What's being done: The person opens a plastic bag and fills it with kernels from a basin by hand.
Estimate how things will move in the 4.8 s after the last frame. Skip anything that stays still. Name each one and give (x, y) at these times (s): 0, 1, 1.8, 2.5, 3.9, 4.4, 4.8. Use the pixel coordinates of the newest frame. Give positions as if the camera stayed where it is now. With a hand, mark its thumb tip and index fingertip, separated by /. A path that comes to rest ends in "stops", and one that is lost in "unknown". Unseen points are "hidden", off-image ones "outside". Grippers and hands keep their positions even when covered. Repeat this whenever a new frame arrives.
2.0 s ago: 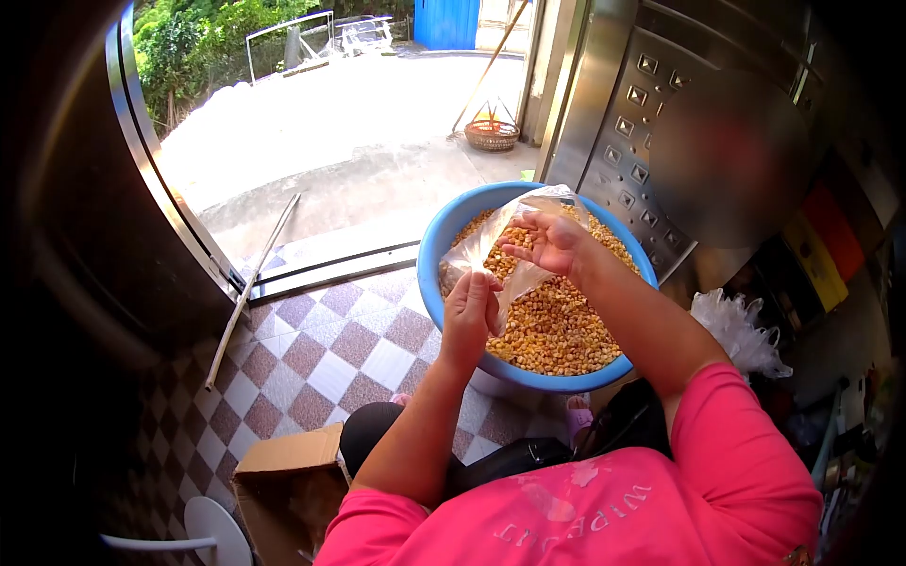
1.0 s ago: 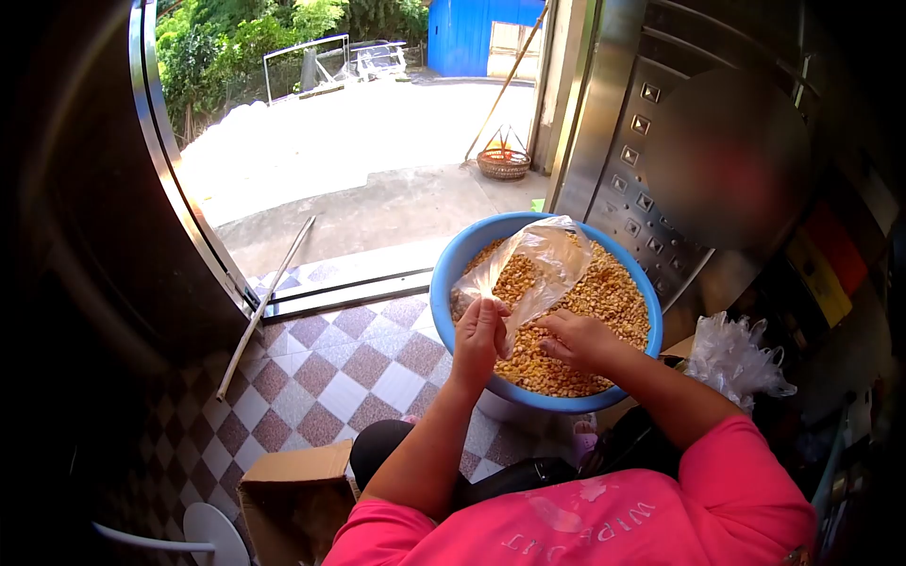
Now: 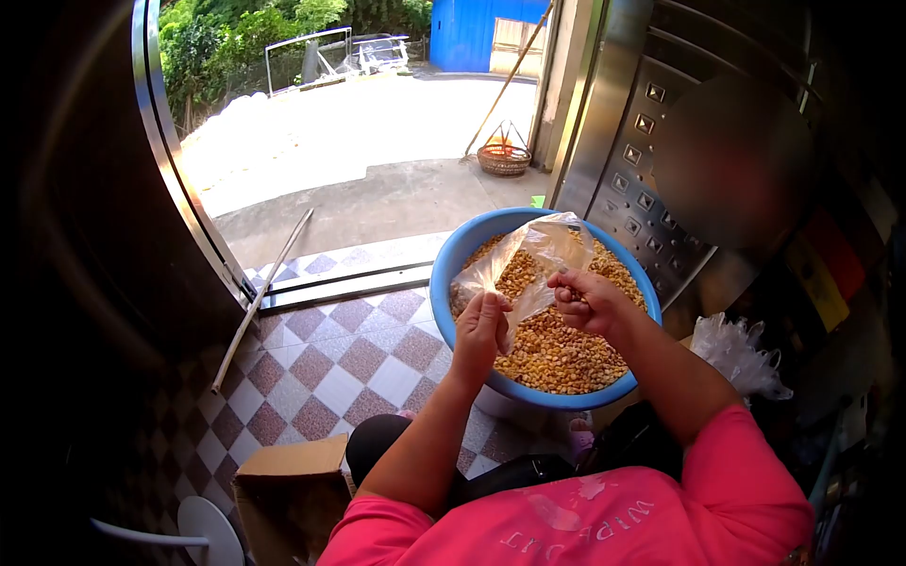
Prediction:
right hand: (559, 273)/(553, 284) (521, 254)/(515, 249) (554, 338)/(563, 335) (557, 263)/(546, 270) (572, 333)/(585, 329) (569, 330)/(578, 331) (551, 264)/(545, 270)

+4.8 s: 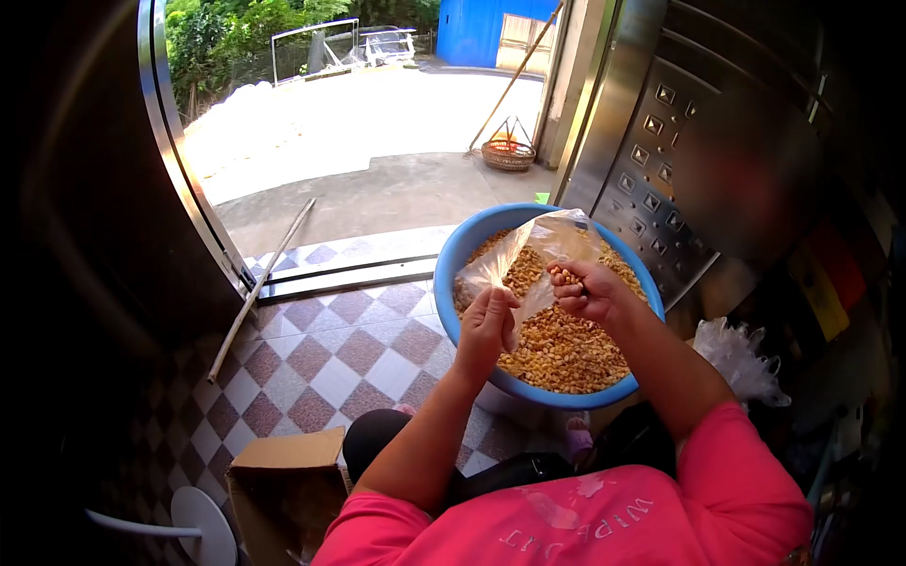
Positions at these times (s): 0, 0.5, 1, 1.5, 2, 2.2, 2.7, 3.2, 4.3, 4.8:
right hand: (558, 261)/(552, 267) (539, 232)/(528, 222) (566, 287)/(557, 283) (561, 352)/(567, 344) (577, 319)/(570, 323) (563, 288)/(554, 288) (543, 238)/(533, 227) (556, 312)/(552, 303) (559, 292)/(556, 307) (524, 247)/(510, 251)

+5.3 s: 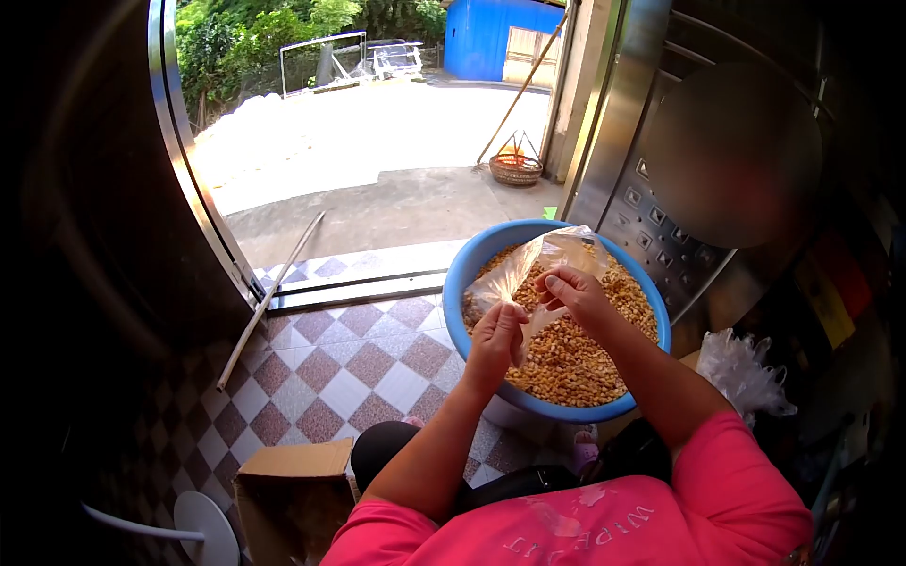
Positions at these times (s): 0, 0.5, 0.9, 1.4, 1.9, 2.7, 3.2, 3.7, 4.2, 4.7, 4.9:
right hand: (547, 281)/(537, 285) (597, 320)/(603, 312) (584, 329)/(593, 330) (560, 273)/(551, 282) (554, 250)/(544, 248) (584, 352)/(594, 346) (582, 336)/(587, 339) (561, 255)/(553, 255) (551, 243)/(539, 242) (587, 315)/(589, 320) (611, 343)/(617, 340)

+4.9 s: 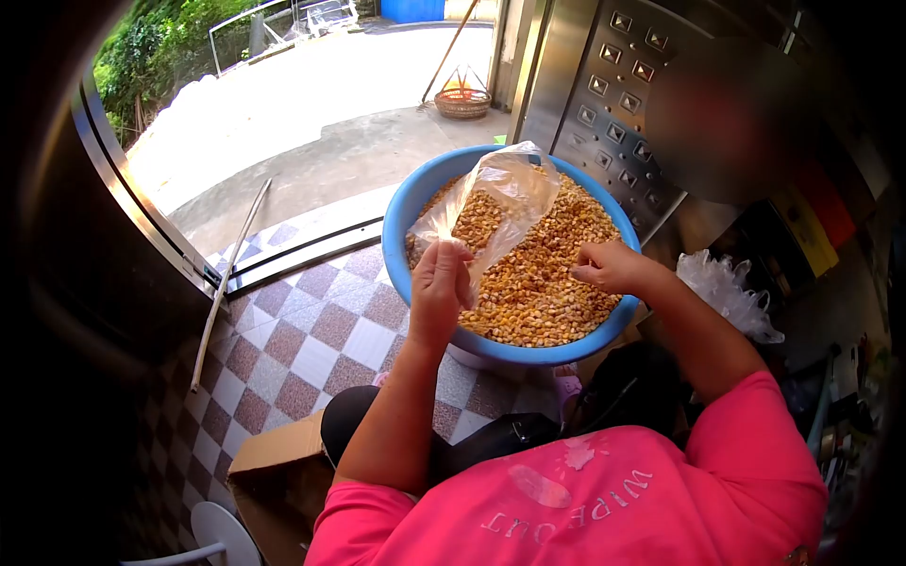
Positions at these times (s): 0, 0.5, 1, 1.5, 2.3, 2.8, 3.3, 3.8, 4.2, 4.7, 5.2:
clear plastic bag: (486, 209) (487, 208) (479, 210) (470, 213) (482, 207) (479, 208) (468, 211) (471, 213) (478, 200) (512, 215) (530, 226)
left hand: (444, 244)/(468, 257) (444, 244)/(468, 258) (444, 245)/(467, 258) (444, 245)/(467, 258) (443, 243)/(466, 259) (444, 244)/(467, 258) (443, 245)/(466, 260) (442, 243)/(465, 260) (430, 217)/(447, 209) (385, 175)/(406, 144) (465, 183)/(455, 148)
right hand: (575, 273)/(582, 268) (539, 294)/(539, 281) (518, 216)/(506, 218) (488, 174)/(478, 171) (529, 306)/(519, 280) (536, 263)/(531, 263) (491, 181)/(481, 175) (523, 169)/(512, 142) (539, 129)/(535, 138) (598, 93)/(592, 100) (620, 132)/(617, 142)

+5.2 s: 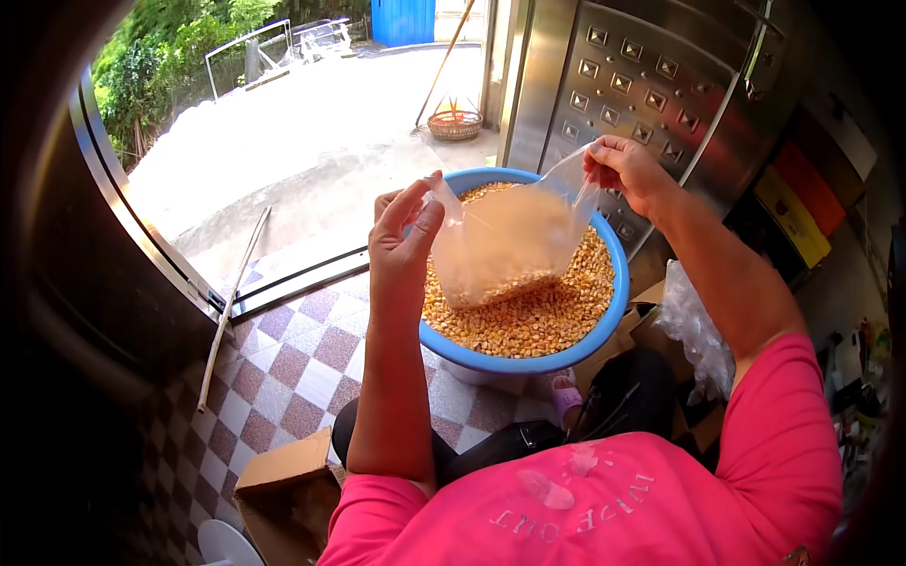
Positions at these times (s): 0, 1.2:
clear plastic bag: (507, 243) (511, 285)
left hand: (442, 208)/(433, 176) (519, 241)/(532, 243)
right hand: (592, 147)/(589, 157) (533, 243)/(519, 240)

